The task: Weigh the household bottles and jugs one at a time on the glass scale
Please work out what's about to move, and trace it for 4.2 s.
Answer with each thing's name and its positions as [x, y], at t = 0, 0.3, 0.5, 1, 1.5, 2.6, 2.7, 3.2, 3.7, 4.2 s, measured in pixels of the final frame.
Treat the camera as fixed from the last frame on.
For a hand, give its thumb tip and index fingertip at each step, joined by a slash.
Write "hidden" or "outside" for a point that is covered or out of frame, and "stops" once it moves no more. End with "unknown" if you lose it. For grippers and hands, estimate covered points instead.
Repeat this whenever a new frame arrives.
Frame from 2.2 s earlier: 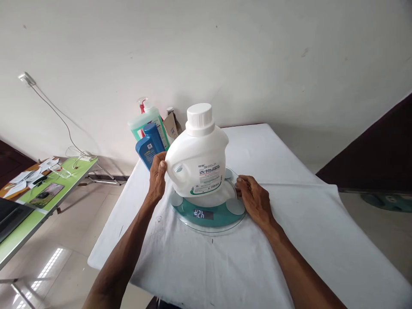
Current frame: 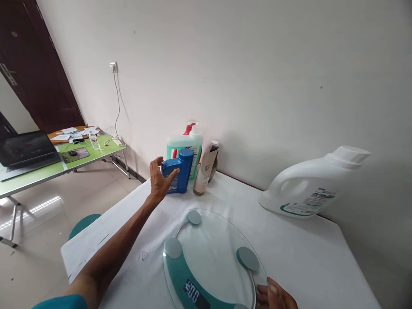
blue plastic bottle: [179, 172] [176, 172] [175, 173] [164, 173] [221, 223] [228, 227] stops
left hand: [177, 170]/[162, 159] [178, 182]/[170, 175] [177, 183]/[171, 175] [168, 187]/[162, 179] [218, 250]/[209, 221] [170, 198]/[173, 204] [169, 197]/[173, 204] [172, 199]/[175, 207] [173, 200]/[175, 208] [174, 202]/[175, 208]

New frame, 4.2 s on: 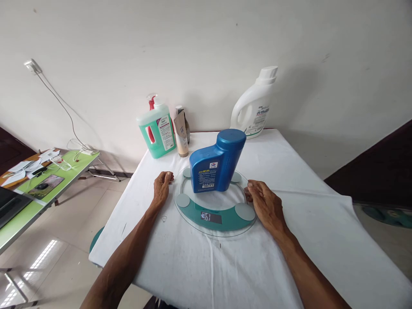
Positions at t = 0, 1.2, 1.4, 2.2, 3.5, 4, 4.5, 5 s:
blue plastic bottle: [216, 163] [216, 163] [216, 163] [216, 163] [217, 119] [224, 117] [222, 121] [222, 121]
left hand: [170, 171]/[173, 176] [173, 175]/[174, 177] [173, 175]/[174, 177] [175, 168]/[172, 166] [223, 120]/[207, 117] [229, 119]/[218, 119] [219, 134]/[209, 125] [191, 141]/[184, 140]
right hand: [248, 182]/[245, 185] [248, 183]/[246, 186] [247, 184]/[245, 186] [248, 183]/[246, 186] [258, 179]/[249, 183] [256, 182]/[249, 185] [253, 181]/[249, 186] [250, 181]/[248, 186]

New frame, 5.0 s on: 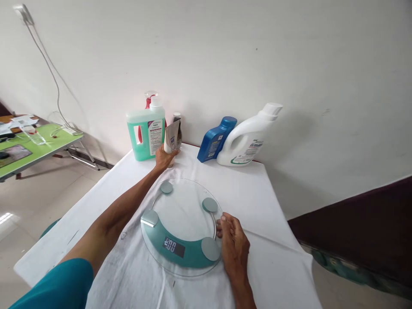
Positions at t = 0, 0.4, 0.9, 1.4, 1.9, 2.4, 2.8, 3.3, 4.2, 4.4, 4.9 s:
beige squeeze tube: [171, 138] [162, 137] [183, 177] [200, 187] [198, 189] stops
left hand: [180, 151]/[173, 148] [173, 146]/[169, 145] [197, 193]/[190, 188] [202, 213]/[195, 192] [143, 167]/[154, 175] [149, 171]/[158, 179] [150, 171]/[158, 179] [152, 172]/[158, 179] stops

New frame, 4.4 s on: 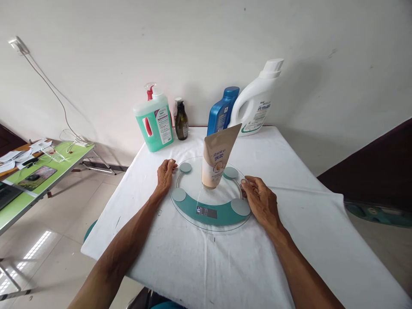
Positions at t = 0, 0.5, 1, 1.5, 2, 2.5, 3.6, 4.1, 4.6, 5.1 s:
beige squeeze tube: [218, 157] [218, 157] [218, 157] [218, 148] [271, 106] [269, 111] stops
translucent jug of green liquid: [154, 121] [154, 121] [154, 121] [154, 121] [154, 121] [154, 121] [158, 124] [145, 124] [194, 151] [212, 151]
left hand: [171, 158]/[176, 164] [172, 158]/[175, 164] [200, 168]/[189, 154] [231, 161]/[221, 160] [279, 117]/[269, 117] [273, 128]/[262, 125] [156, 118]/[149, 130] [143, 119]/[130, 134] [187, 145]/[169, 161] [208, 148]/[187, 163]
right hand: [242, 180]/[242, 179] [242, 180]/[242, 179] [244, 179]/[242, 179] [251, 177]/[243, 177] [254, 174]/[244, 177] [254, 175]/[245, 178] unknown

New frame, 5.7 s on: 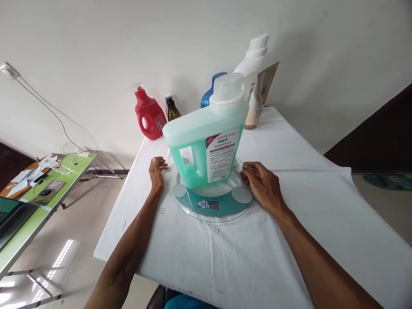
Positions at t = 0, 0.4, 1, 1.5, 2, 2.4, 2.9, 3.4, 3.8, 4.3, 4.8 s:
translucent jug of green liquid: [207, 142] [207, 142] [207, 142] [207, 142] [207, 142] [207, 142] [207, 142] [207, 142] [204, 144] [207, 119] [248, 100]
left hand: [154, 157]/[164, 160] [165, 157]/[172, 167] [166, 157]/[170, 170] [166, 157]/[171, 170] [165, 157]/[172, 170] [165, 157]/[171, 170] [166, 157]/[171, 170] [155, 157]/[166, 153] [187, 145]/[186, 160] [193, 112]/[178, 136] [237, 88]/[218, 112]
right hand: [243, 167]/[240, 168] [242, 167]/[241, 167] [242, 167]/[240, 168] [242, 167]/[240, 167] [242, 167]/[241, 167] [242, 167]/[241, 167] [242, 166]/[241, 167] [243, 165]/[240, 168] [245, 164]/[241, 167] [249, 161]/[243, 168] [251, 159]/[243, 166]

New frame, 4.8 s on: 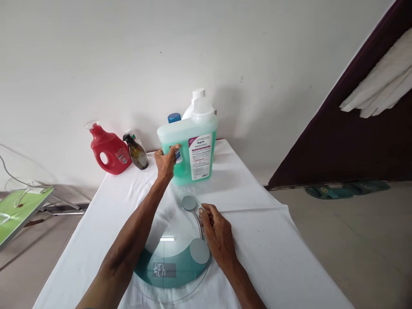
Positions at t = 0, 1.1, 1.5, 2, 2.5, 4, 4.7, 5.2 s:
translucent jug of green liquid: [190, 149] [201, 149] stops
dark brown pump bottle: [137, 153] [137, 153] [138, 152] [131, 160] [155, 209] [167, 205] stops
left hand: [180, 138]/[169, 156] [143, 152]/[127, 149] [146, 151]/[137, 152] [140, 159]/[133, 158] [165, 217]/[156, 206] [111, 210]/[133, 207] [112, 210]/[133, 209] [116, 209]/[135, 209]
right hand: [201, 207]/[198, 210] [199, 209]/[202, 210] [200, 208]/[203, 211] [198, 210]/[199, 210] [196, 214]/[197, 211] stops

